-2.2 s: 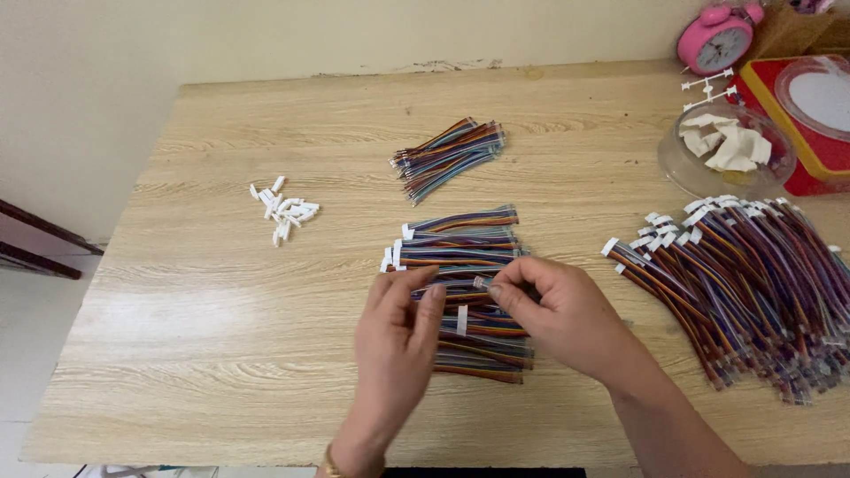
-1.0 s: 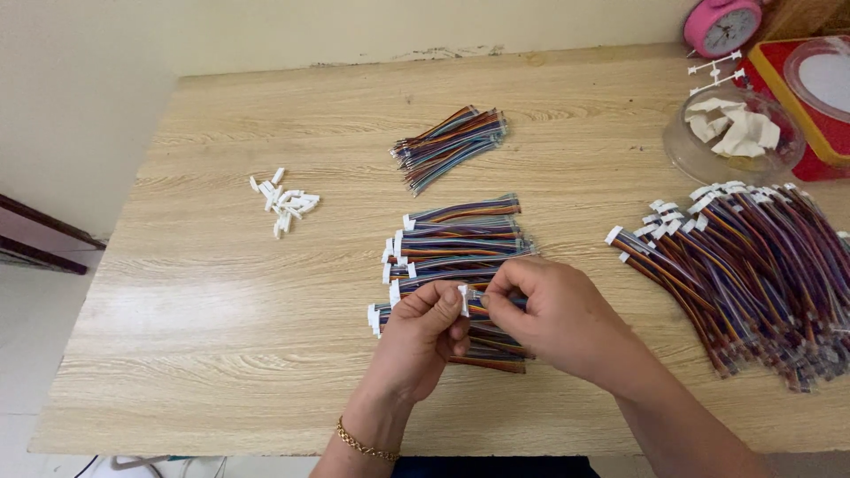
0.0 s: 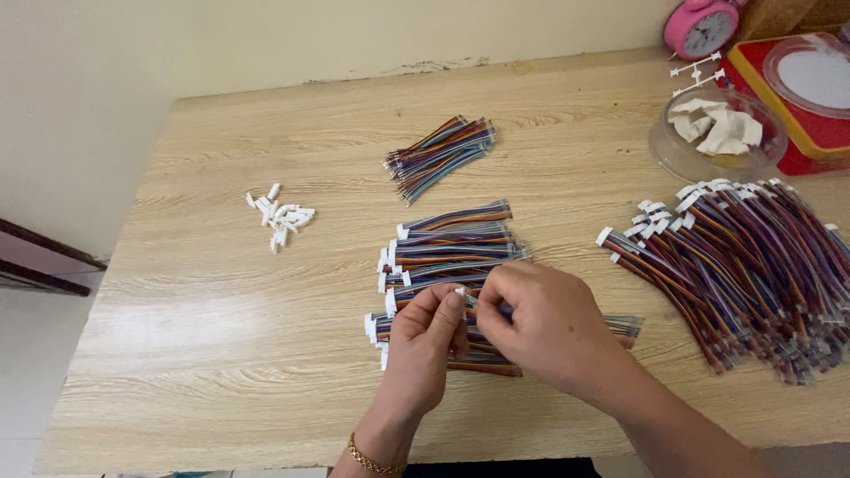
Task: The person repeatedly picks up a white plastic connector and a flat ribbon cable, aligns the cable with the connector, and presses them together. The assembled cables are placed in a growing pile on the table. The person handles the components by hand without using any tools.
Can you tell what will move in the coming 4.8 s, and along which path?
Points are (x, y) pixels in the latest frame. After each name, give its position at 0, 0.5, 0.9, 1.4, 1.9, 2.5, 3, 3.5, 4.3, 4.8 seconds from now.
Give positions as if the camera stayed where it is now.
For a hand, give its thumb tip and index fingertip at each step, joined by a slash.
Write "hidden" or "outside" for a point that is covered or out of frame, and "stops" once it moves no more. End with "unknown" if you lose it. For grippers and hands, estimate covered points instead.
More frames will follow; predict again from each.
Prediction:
multicolored ribbon cable: (547, 316) (543, 314) (529, 311) (526, 310) (525, 314) (532, 319) (546, 334) (542, 338) (519, 311) (488, 280)
white plastic connector: (461, 293) (463, 295) (462, 297) (459, 299) (457, 302) (462, 313) (462, 317) (464, 329) (453, 306) (427, 278)
left hand: (455, 294)/(467, 298) (463, 302)/(473, 299) (458, 302)/(469, 302) (457, 305)/(469, 303) (455, 310)/(467, 308) (464, 321)/(472, 316) (467, 327)/(472, 316) (458, 334)/(471, 328) (449, 307)/(457, 308) (419, 276)/(430, 276)
right hand: (479, 312)/(494, 309) (486, 308)/(497, 311) (483, 304)/(493, 313) (482, 302)/(492, 311) (479, 306)/(492, 312) (486, 314)/(492, 326) (484, 323)/(499, 323) (476, 342)/(489, 340) (459, 312)/(473, 314) (437, 275)/(443, 281)

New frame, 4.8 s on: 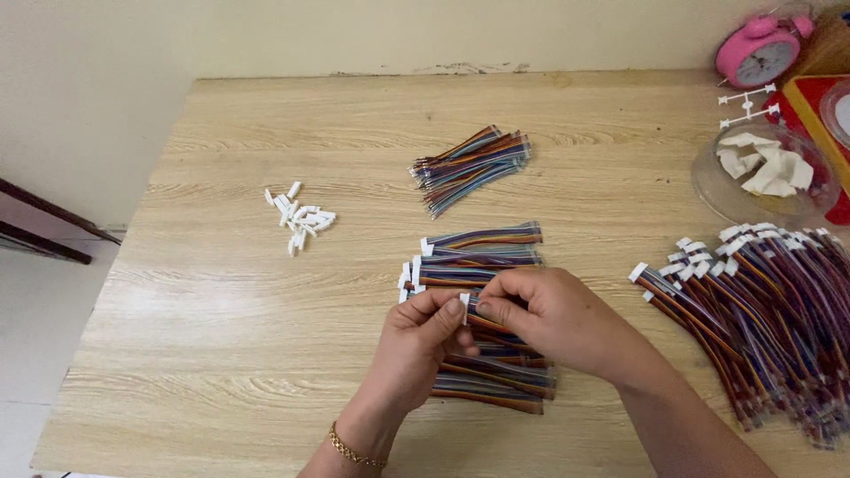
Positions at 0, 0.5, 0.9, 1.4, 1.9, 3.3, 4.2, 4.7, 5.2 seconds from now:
multicolored ribbon cable: (529, 312) (503, 295) (501, 294) hidden hidden hidden hidden hidden hidden
white plastic connector: (465, 305) (444, 287) (436, 292) hidden hidden hidden hidden hidden hidden
multicolored ribbon cable: hidden hidden (479, 149) (487, 137) (437, 251) (503, 259) (528, 298) (547, 310) (545, 309)
left hand: (458, 303)/(469, 303) (444, 296)/(442, 283) (434, 305)/(425, 283) (444, 290)/(452, 279) (474, 261)/(491, 270) (411, 257)/(429, 258) (479, 284)/(488, 272) (473, 288)/(496, 285) (467, 297)/(474, 302)
right hand: (480, 308)/(485, 313) (506, 194)/(510, 200) (516, 143)/(535, 129) (561, 151)/(562, 145) (533, 285)/(532, 245) (574, 276)/(568, 284) (496, 297)/(487, 290) (504, 303)/(501, 308) (494, 312)/(497, 311)

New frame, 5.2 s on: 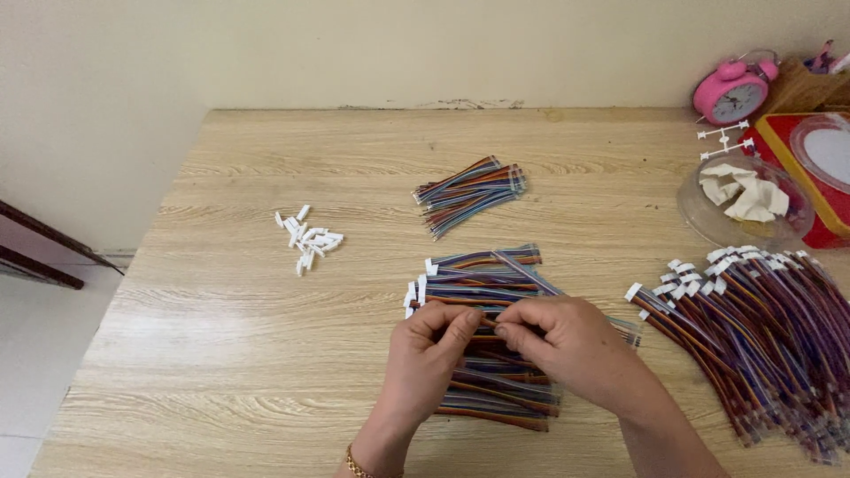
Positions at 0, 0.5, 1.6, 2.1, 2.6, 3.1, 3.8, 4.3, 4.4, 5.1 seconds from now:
multicolored ribbon cable: (547, 328) (504, 320) (534, 310) (549, 322) (556, 338) (565, 346) (574, 349) (578, 349) (579, 348) (589, 348)
white plastic connector: hidden hidden (304, 263) (375, 289) (468, 323) (472, 319) (478, 324) (479, 325) (478, 324) (487, 323)
left hand: (472, 316)/(478, 321) (471, 304)/(473, 309) (308, 268)/(287, 270) (333, 283)/(342, 273) (466, 324)/(468, 315) (469, 323)/(476, 302) (476, 329)/(484, 308) (478, 332)/(484, 308) (477, 331)/(483, 308) (484, 331)/(493, 308)
right hand: (499, 330)/(501, 330) (487, 325)/(479, 304) (499, 307)/(503, 316) (511, 316)/(509, 325) (508, 332)/(505, 337) (501, 339)/(506, 341) (505, 344)/(509, 343) (499, 347)/(512, 345) (506, 346)/(512, 342) (514, 348)/(520, 350)

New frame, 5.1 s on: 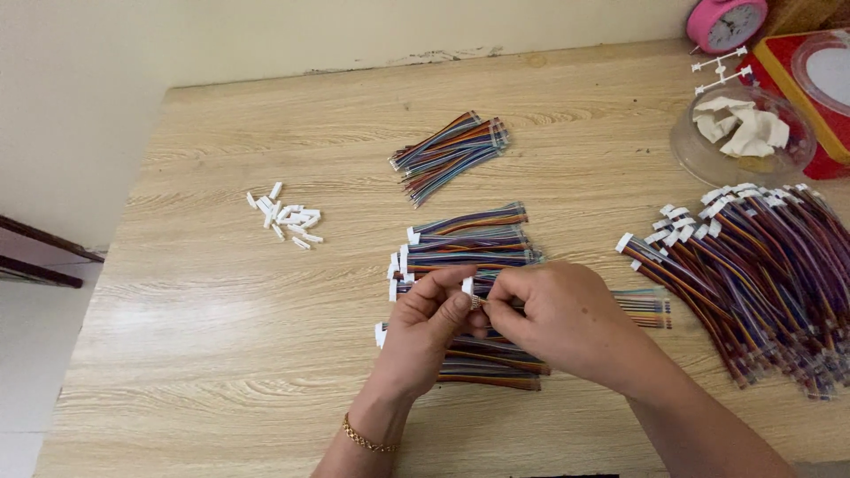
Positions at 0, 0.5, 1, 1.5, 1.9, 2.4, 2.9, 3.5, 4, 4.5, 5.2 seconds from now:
multicolored ribbon cable: (571, 305) (574, 310) (556, 300) (541, 296) (540, 291) (507, 281) (508, 282) (539, 288) (546, 286) (485, 258) (504, 284)
white plastic connector: (467, 288) (474, 296) (462, 291) (452, 292) (451, 288) (424, 276) (429, 276) (448, 282) (449, 282) (406, 255) hidden
left hand: (465, 296)/(474, 272) (475, 305)/(481, 283) (458, 297)/(466, 275) (448, 298)/(455, 274) (450, 298)/(457, 276) (421, 281)/(429, 256) (427, 282)/(435, 258) (442, 286)/(450, 263) (441, 286)/(449, 262) (398, 282)/(402, 258) (482, 280)/(484, 247)
right hand: (493, 311)/(500, 313) (490, 313)/(503, 314) (477, 305)/(487, 313) (468, 307)/(481, 315) (470, 300)/(481, 306) (549, 254)/(543, 241) (480, 299)/(482, 281) (477, 299)/(485, 290) (482, 301)/(492, 292) (551, 252)/(542, 256) (522, 281)/(525, 281)

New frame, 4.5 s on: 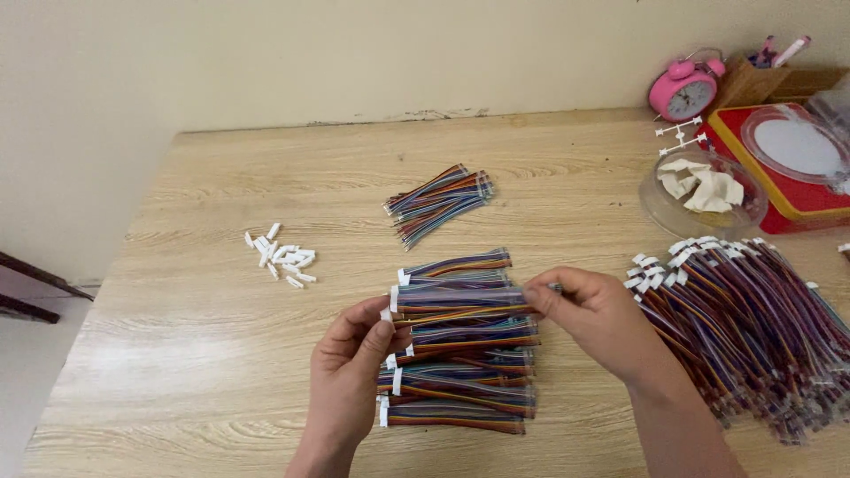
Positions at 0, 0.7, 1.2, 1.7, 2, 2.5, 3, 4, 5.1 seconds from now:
multicolored ribbon cable: (467, 304) (486, 329) (487, 357) (481, 347) (487, 338) (485, 357) (490, 343) (499, 344) (505, 344)
white plastic connector: (393, 300) hidden hidden hidden (409, 366) (426, 378) hidden hidden (452, 336)
left hand: (385, 326)/(389, 302) (466, 325)/(467, 294) (474, 365)/(473, 360) (419, 355)/(414, 355) (429, 340)/(424, 339) (454, 342)/(441, 346) (444, 326)/(454, 324) (456, 325)/(461, 324) (449, 343)/(457, 347)
right hand: (529, 298)/(521, 302) (503, 326)/(506, 327) (496, 354)/(502, 351) (549, 336)/(542, 337) (555, 339)/(549, 326) (470, 348)/(469, 331) (477, 332)/(482, 332) (469, 333)/(479, 338) (478, 332)/(482, 336)

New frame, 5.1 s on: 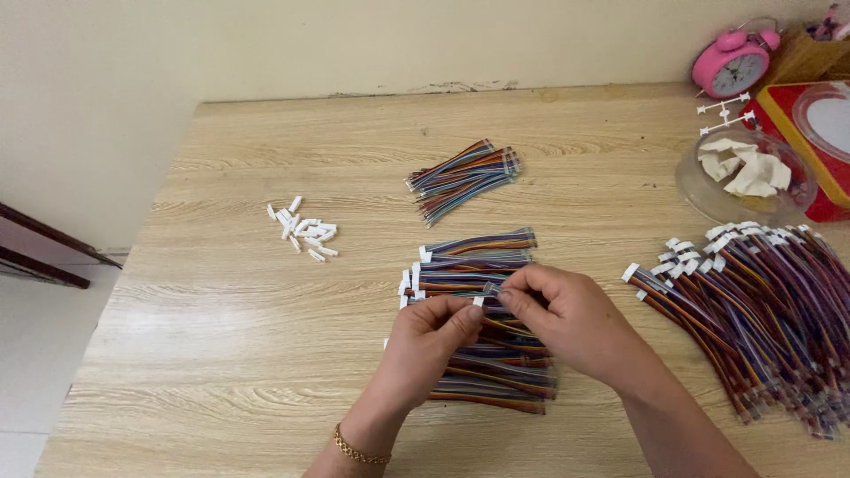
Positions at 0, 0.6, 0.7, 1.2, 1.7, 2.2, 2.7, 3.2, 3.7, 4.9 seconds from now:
multicolored ribbon cable: (531, 312) (535, 313) (536, 315) (539, 316) (538, 316) (539, 312) (539, 315) (539, 315) (543, 312) (548, 317)
left hand: (475, 309)/(482, 314) (461, 297)/(470, 308) (465, 299)/(474, 309) (465, 299)/(474, 309) (467, 297)/(480, 304) (466, 299)/(477, 305) (469, 301)/(480, 308) (471, 299)/(482, 308) (474, 303)/(485, 301) (487, 310)/(494, 305)
right hand: (506, 298)/(508, 303) (500, 314)/(514, 322) (501, 313)/(514, 322) (502, 320)/(512, 327) (501, 316)/(512, 317) (503, 309)/(514, 315) (502, 314)/(513, 315) (505, 318)/(517, 314) (509, 312)/(517, 316) (510, 316)/(520, 321)

